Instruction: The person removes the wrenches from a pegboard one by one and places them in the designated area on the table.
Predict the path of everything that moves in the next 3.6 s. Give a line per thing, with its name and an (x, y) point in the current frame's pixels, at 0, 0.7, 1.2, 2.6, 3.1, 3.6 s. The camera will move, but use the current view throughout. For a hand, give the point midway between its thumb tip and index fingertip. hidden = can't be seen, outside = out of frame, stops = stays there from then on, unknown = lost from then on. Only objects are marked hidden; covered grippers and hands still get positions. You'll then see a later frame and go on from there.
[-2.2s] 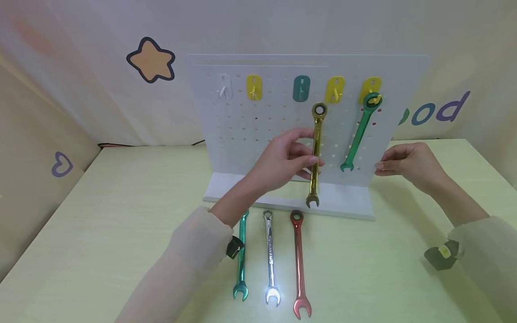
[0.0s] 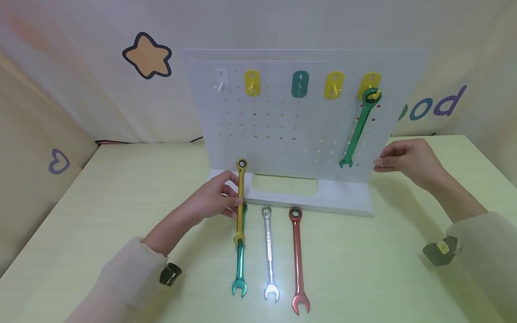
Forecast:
gold wrench: (241, 203) (227, 224) (221, 236) (213, 246) stops
left hand: (246, 193) (234, 212) (228, 223) (218, 232) (217, 222) (226, 208)

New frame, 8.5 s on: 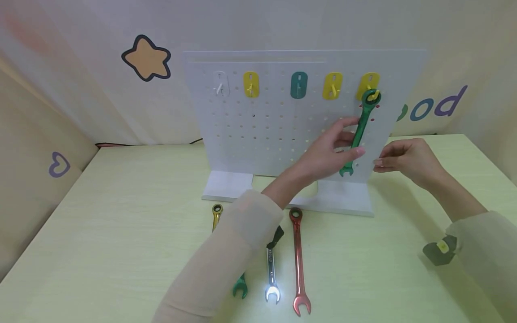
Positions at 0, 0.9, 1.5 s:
green wrench: (359, 133) (367, 148) (374, 148)
left hand: (359, 137) (365, 139) (371, 135)

